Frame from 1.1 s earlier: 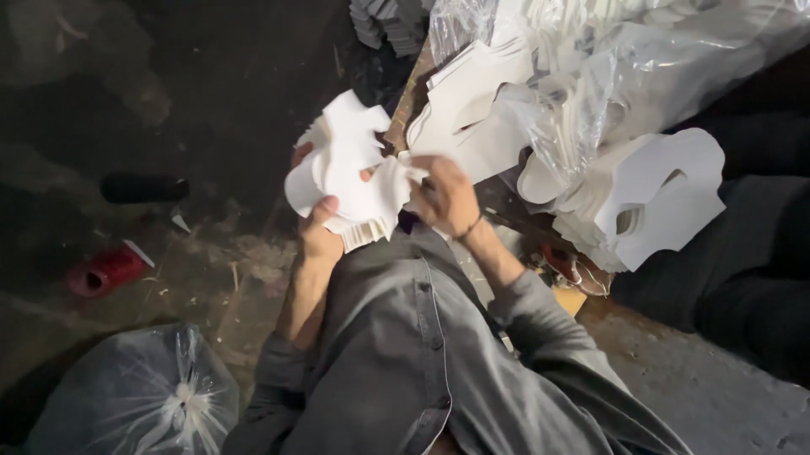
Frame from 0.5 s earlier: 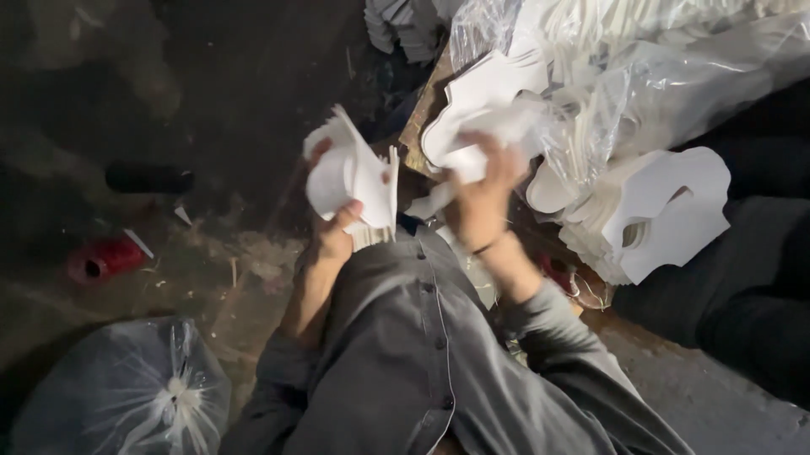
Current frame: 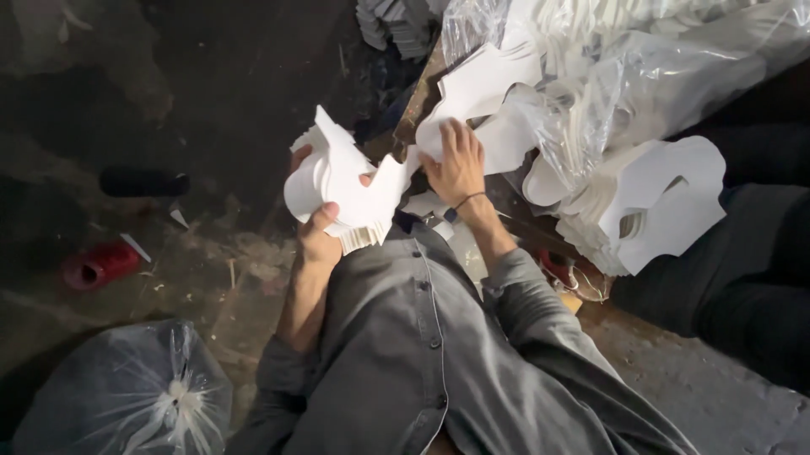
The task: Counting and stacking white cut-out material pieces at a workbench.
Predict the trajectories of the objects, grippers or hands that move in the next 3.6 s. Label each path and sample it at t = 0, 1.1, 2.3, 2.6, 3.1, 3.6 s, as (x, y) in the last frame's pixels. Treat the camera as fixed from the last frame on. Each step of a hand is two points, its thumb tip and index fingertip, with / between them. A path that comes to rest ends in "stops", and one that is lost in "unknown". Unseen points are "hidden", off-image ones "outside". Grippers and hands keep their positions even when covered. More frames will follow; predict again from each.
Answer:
thick stack of white cut-out pieces: (342, 187) (352, 175) (343, 184) (344, 175) (338, 161) (352, 167)
white cut-out piece: hidden hidden hidden (392, 161) (480, 108) (493, 63)
white cut-out piece: hidden hidden hidden hidden (348, 137) (477, 127)
left hand: (331, 207)/(312, 144) (332, 198)/(316, 142) (328, 205)/(312, 144) (338, 208)/(319, 144) (309, 203)/(300, 144) (354, 208)/(333, 135)
right hand: (425, 150)/(441, 123) (449, 161)/(450, 135) (578, 117)/(576, 107) (387, 240)/(375, 209) (450, 178)/(447, 148) (411, 167)/(420, 144)

